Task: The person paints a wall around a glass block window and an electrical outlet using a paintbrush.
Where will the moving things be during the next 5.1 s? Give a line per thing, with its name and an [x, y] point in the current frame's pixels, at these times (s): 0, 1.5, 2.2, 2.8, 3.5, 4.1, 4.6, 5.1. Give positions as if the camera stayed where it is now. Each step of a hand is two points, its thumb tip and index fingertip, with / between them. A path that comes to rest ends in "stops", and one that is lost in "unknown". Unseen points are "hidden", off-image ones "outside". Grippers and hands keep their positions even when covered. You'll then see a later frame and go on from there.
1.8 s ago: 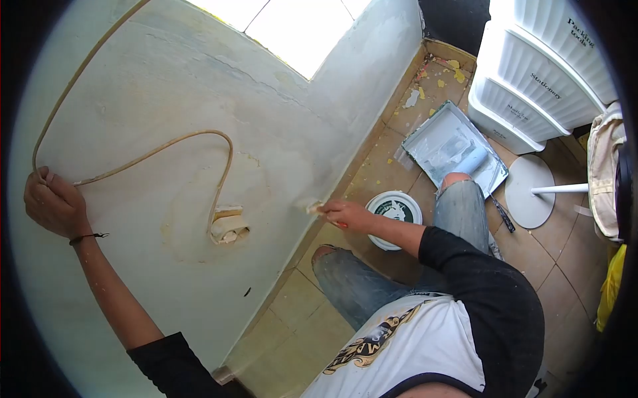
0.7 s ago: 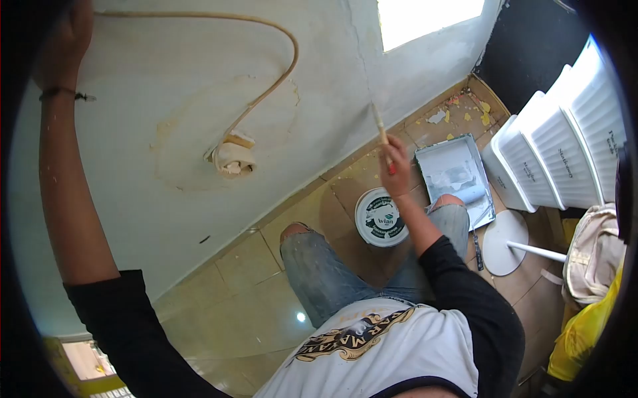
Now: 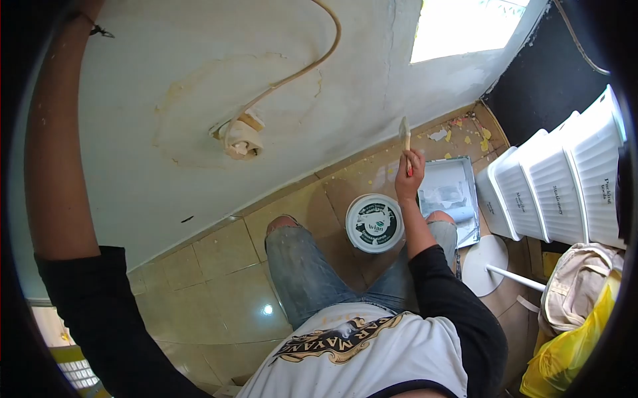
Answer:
wooden-handled paintbrush: [407, 145] [403, 148] [440, 159] [467, 192] [445, 182] [450, 193] [454, 204] [458, 204]
cream power cord: [337, 30] outside [344, 43] [484, 114] [436, 175] stops
right hand: [401, 156]/[404, 151] [407, 149]/[406, 145] [457, 167]/[453, 162] [473, 189]/[474, 188] [451, 179]/[450, 179] [435, 193]/[433, 189] [469, 208]/[463, 208] [475, 211]/[464, 209]

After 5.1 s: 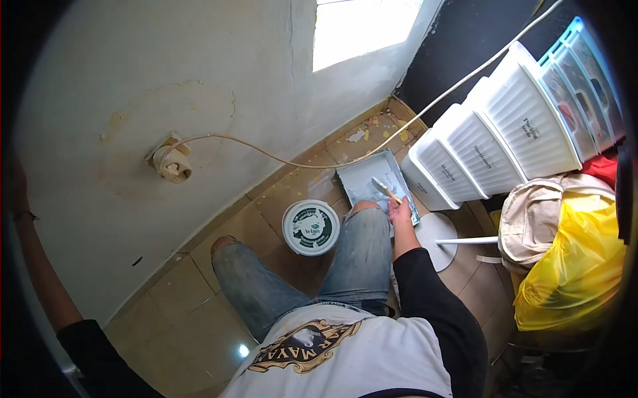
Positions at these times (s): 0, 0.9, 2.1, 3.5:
wooden-handled paintbrush: [389, 193] [415, 168] [97, 211] [240, 100]
right hand: [407, 194]/[396, 196] [435, 192]/[424, 183] [117, 236]/[101, 223] [255, 129]/[254, 106]

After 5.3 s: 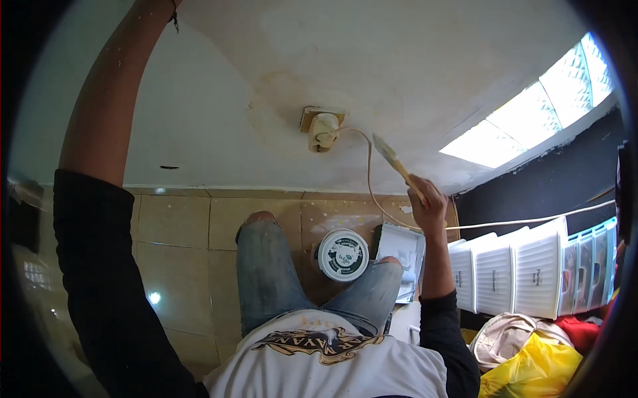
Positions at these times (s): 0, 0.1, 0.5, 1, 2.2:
wooden-handled paintbrush: hidden hidden [414, 155] [409, 151] [406, 166]

